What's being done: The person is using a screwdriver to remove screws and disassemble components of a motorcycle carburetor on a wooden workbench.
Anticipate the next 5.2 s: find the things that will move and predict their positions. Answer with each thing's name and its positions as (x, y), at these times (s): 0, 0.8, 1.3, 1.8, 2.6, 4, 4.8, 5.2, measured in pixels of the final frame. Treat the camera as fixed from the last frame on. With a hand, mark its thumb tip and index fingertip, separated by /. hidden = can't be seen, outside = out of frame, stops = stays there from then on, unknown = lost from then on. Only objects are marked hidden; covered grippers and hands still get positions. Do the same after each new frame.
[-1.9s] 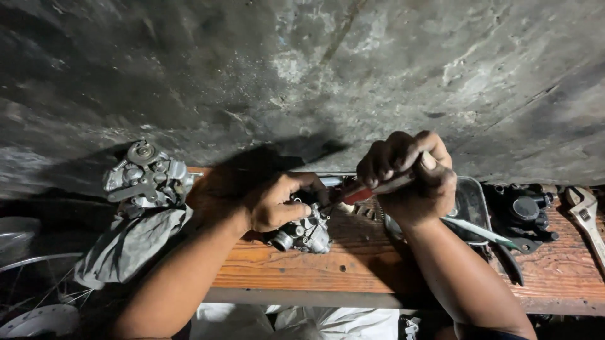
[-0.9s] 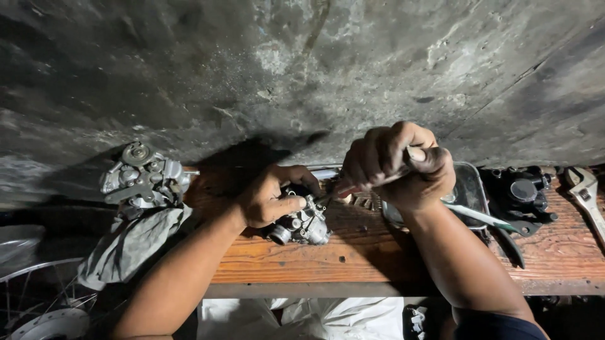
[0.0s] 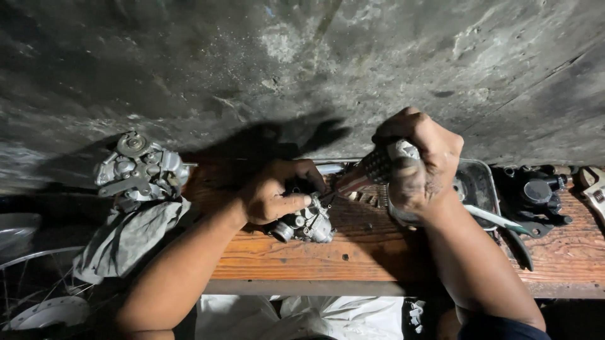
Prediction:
screwdriver with stars-and-stripes handle: (361, 176) (364, 172) (366, 171) (370, 172) (368, 167) (372, 161) stops
small silver carburetor body: (305, 220) (305, 222) (307, 222) (307, 222) (308, 221) (312, 210) stops
left hand: (310, 201)/(321, 191) (310, 203)/(320, 193) (309, 203)/(321, 192) (312, 203)/(323, 194) (309, 200)/(324, 190) (313, 193)/(323, 178) (314, 191)/(325, 179) (316, 188)/(324, 179)
right hand: (396, 139)/(378, 141) (378, 161)/(380, 134) (370, 164)/(384, 136) (390, 169)/(389, 135) (367, 162)/(386, 131) (383, 143)/(399, 114) (379, 146)/(400, 103) (402, 165)/(401, 111)

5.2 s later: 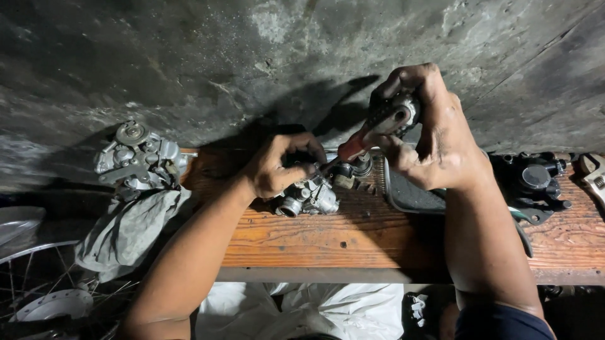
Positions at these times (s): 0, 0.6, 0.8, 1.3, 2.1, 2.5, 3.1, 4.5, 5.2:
right hand: (395, 142)/(394, 89) (363, 116)/(395, 77) (360, 117)/(396, 67) (363, 113)/(395, 76) (361, 128)/(393, 93) (376, 121)/(398, 90) (379, 116)/(401, 94) (379, 136)/(402, 96) (374, 124)/(400, 94)

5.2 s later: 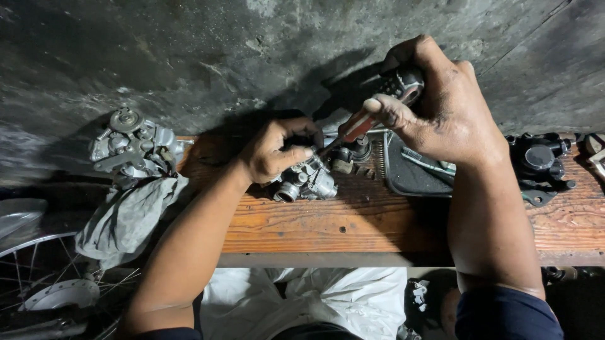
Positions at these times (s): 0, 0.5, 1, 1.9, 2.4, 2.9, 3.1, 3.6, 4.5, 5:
right hand: (369, 101)/(396, 69) (378, 108)/(386, 68) (368, 108)/(393, 66) (377, 108)/(398, 77) (372, 118)/(384, 66) (402, 134)/(387, 80) (371, 109)/(396, 61) (371, 122)/(384, 69) (374, 113)/(389, 70) (375, 98)/(399, 71)

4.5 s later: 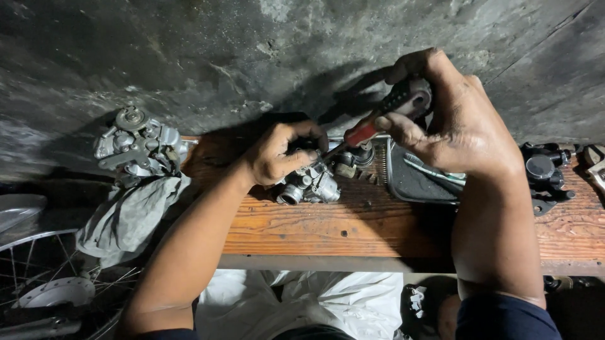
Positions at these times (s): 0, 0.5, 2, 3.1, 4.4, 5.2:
screwdriver with stars-and-stripes handle: (372, 124) (374, 123) (387, 124) (393, 126) (339, 148) (361, 125)
left hand: (314, 158)/(327, 151) (314, 156)/(325, 150) (317, 156)/(325, 153) (315, 157)/(325, 152) (311, 136)/(324, 148) (312, 139)/(315, 150)
right hand: (380, 120)/(396, 79) (382, 106)/(406, 80) (410, 124)/(424, 82) (421, 115)/(450, 73) (364, 149)/(360, 116) (382, 108)/(398, 80)

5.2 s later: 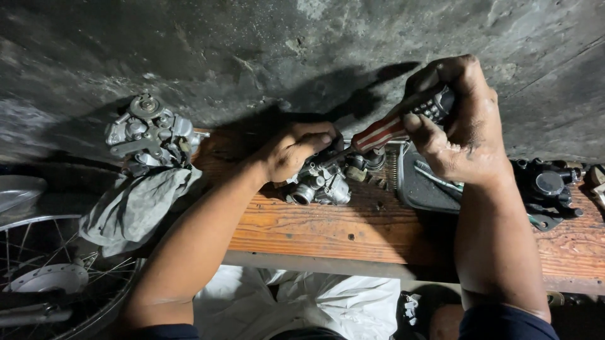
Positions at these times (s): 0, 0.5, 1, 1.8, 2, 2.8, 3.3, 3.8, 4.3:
screwdriver with stars-and-stripes handle: (386, 128) (384, 127) (383, 127) (384, 137) (382, 140) (378, 134) (382, 132) stops
left hand: (329, 139)/(331, 150) (329, 139)/(331, 150) (328, 140)/(331, 151) (324, 142)/(326, 142) (331, 140)/(339, 144) (332, 141)/(339, 149) (333, 144)/(341, 147) (332, 144)/(344, 144) (334, 143)/(345, 144)
right hand: (410, 113)/(427, 85) (404, 111)/(425, 85) (405, 107)/(424, 83) (401, 133)/(425, 103) (409, 142)/(416, 113) (404, 112)/(424, 94) (419, 134)/(427, 89) (416, 134)/(426, 63) (424, 130)/(421, 68)

